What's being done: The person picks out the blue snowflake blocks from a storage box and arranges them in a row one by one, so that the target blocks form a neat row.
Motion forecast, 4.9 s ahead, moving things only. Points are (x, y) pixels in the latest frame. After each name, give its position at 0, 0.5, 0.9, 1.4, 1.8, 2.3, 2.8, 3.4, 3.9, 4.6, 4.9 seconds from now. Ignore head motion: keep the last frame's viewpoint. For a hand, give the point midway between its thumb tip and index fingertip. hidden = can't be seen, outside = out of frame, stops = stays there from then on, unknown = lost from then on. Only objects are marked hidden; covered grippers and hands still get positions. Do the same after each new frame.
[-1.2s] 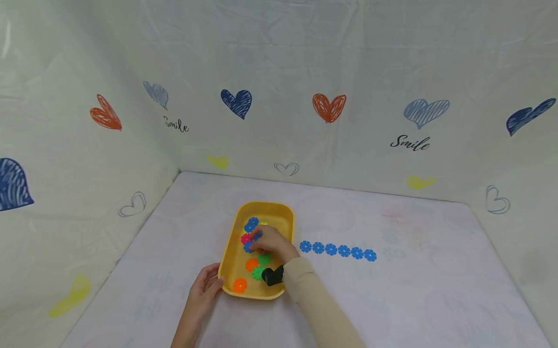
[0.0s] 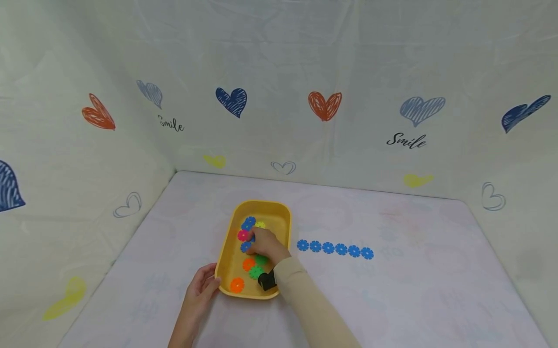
blue snowflake block: (246, 247) (246, 248) (246, 247) (247, 247) (248, 245) (258, 236) (284, 237) (325, 240) (354, 247) (375, 252) (382, 254)
right hand: (244, 250) (244, 250) (242, 250) (244, 250) (246, 248) (256, 240) (285, 237) (329, 241) (359, 249) (382, 255) (388, 256)

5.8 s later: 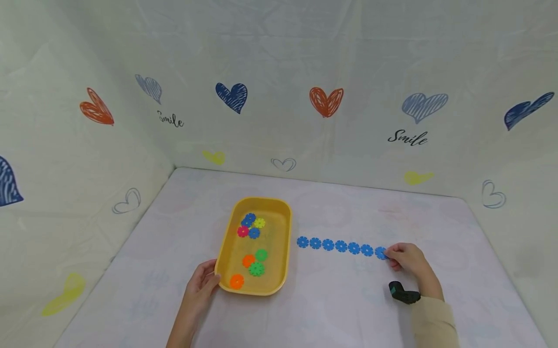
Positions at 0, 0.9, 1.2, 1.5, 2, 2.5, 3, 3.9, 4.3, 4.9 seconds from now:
right hand: (389, 258) (388, 256) (388, 257) (388, 256) (388, 255) (381, 241) (346, 224) (268, 219) (252, 229) (250, 234)

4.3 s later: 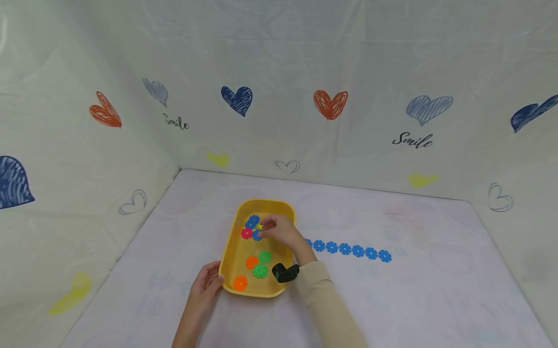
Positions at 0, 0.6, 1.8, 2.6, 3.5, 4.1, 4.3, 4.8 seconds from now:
blue snowflake block: (257, 235) (257, 235) (258, 236) (259, 237) (259, 230) (288, 230) (300, 232) (328, 235)
right hand: (256, 231) (254, 236) (254, 239) (256, 239) (257, 233) (288, 232) (300, 233) (330, 237)

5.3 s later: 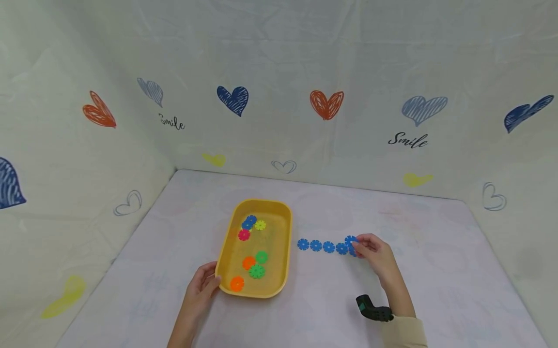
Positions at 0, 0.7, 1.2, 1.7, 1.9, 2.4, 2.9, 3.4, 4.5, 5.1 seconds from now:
blue snowflake block: (350, 242) (375, 249) (390, 254) (396, 258) stops
right hand: (353, 243) (380, 251) (395, 257) (403, 260) (402, 260) (402, 261) (402, 262) (402, 263) (405, 261) (403, 258)

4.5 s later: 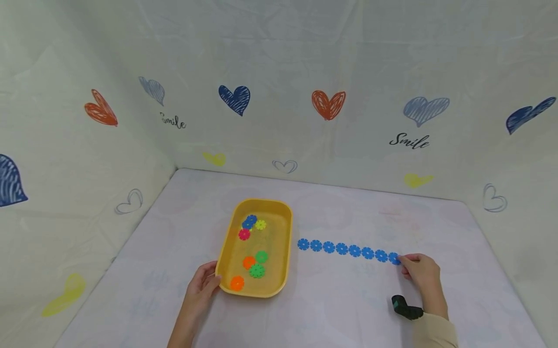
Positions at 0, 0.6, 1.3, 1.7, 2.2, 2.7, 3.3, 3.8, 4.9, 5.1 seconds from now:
right hand: (405, 262) (404, 259) (385, 254) (361, 248) (324, 236) (281, 230) (253, 233) (248, 228) (244, 229) (244, 230)

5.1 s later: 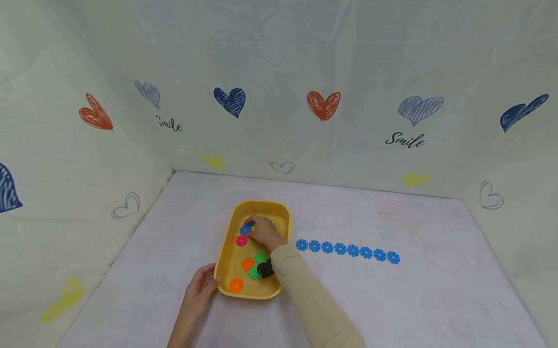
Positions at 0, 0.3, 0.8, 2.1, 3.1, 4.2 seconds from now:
blue snowflake block: (246, 230) (247, 232) (249, 232) (276, 234) (339, 244) (392, 254)
right hand: (242, 232) (244, 235) (248, 236) (279, 235) (344, 248) (399, 261)

